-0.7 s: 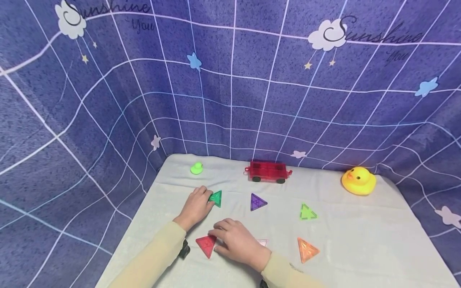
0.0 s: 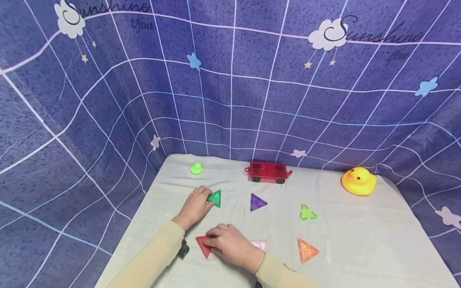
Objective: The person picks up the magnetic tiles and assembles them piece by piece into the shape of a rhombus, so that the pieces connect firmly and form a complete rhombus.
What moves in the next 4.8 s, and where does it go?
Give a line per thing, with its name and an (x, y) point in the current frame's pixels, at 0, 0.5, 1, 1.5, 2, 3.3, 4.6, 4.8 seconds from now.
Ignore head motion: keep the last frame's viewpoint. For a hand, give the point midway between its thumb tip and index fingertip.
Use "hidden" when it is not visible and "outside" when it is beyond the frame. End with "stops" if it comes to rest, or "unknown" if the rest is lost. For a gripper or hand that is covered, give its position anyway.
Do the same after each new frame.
red triangle tile: (205, 245) (211, 236) (216, 226) (219, 218) (220, 212) (222, 203) stops
left hand: (208, 198) (207, 198) (204, 198) (203, 199) (204, 203) (209, 205) (210, 209) (210, 209)
right hand: (202, 245) (208, 238) (214, 228) (218, 221) (219, 215) (220, 208) stops

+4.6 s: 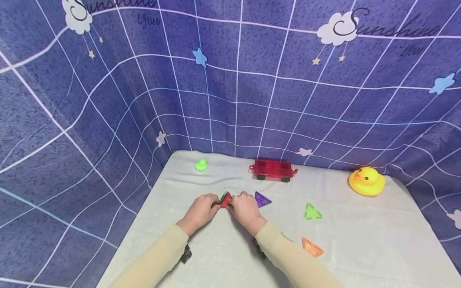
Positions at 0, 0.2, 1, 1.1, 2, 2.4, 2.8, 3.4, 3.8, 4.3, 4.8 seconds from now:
purple triangle tile: (262, 199) (262, 199) (262, 199) (262, 199) (260, 200) (260, 199) (261, 200) (252, 197) (242, 196) (237, 196) (234, 197)
right hand: (224, 206) (224, 207) (228, 203) (233, 200) (258, 200) (259, 201) (262, 200) (253, 203) (243, 202) (237, 202) (233, 203)

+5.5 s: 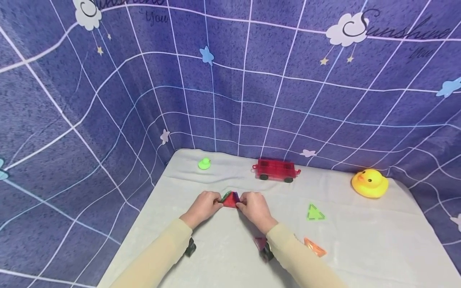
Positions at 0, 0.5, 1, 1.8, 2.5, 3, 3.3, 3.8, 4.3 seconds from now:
left hand: (217, 204) (217, 205) (217, 206) (217, 206) (216, 207) (218, 210) (231, 218) (250, 233) (256, 243)
right hand: (233, 204) (233, 205) (233, 206) (234, 206) (236, 204) (253, 202) (265, 201) (288, 203) (303, 209)

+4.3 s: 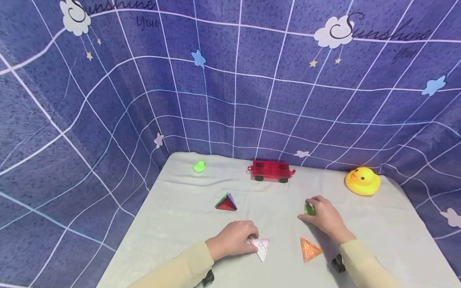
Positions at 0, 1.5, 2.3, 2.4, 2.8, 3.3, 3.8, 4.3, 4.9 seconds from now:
pale pink triangle tile: (261, 247) (260, 248) (256, 238) (255, 233) (251, 221) (252, 213) (252, 207) (255, 206) (256, 206)
lime green triangle tile: (309, 209) (310, 212) (303, 212) (300, 212) (290, 211) (276, 212) (269, 211) (261, 210) (261, 210)
left hand: (252, 244) (251, 243) (242, 239) (241, 235) (239, 224) (241, 219) (242, 213) (246, 212) (247, 212)
right hand: (298, 209) (307, 215) (300, 215) (298, 214) (287, 213) (274, 214) (267, 213) (261, 216) (260, 216)

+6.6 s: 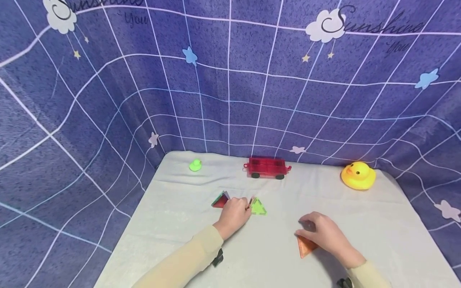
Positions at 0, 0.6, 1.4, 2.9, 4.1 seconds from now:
orange triangle tile: (305, 246) (305, 245) (307, 245) (284, 210) (264, 204)
right hand: (293, 227) (302, 244) (303, 245) (284, 215) (262, 208)

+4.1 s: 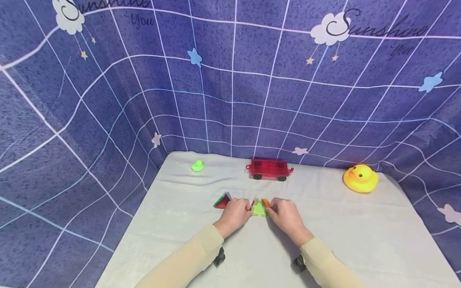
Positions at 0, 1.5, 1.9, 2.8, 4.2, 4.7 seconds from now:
dark green triangle tile: (220, 200) (220, 200) (220, 200) (220, 198) (224, 206) (230, 207)
red triangle tile: (223, 204) (223, 204) (223, 204) (224, 205) (231, 205) (237, 206)
pale pink triangle tile: (254, 205) (256, 206) (254, 207) (254, 208) (265, 204) (260, 202)
left hand: (244, 213) (245, 213) (245, 212) (220, 191) (218, 202) (226, 204)
right hand: (264, 209) (261, 213) (259, 208) (253, 202) (266, 211) (259, 209)

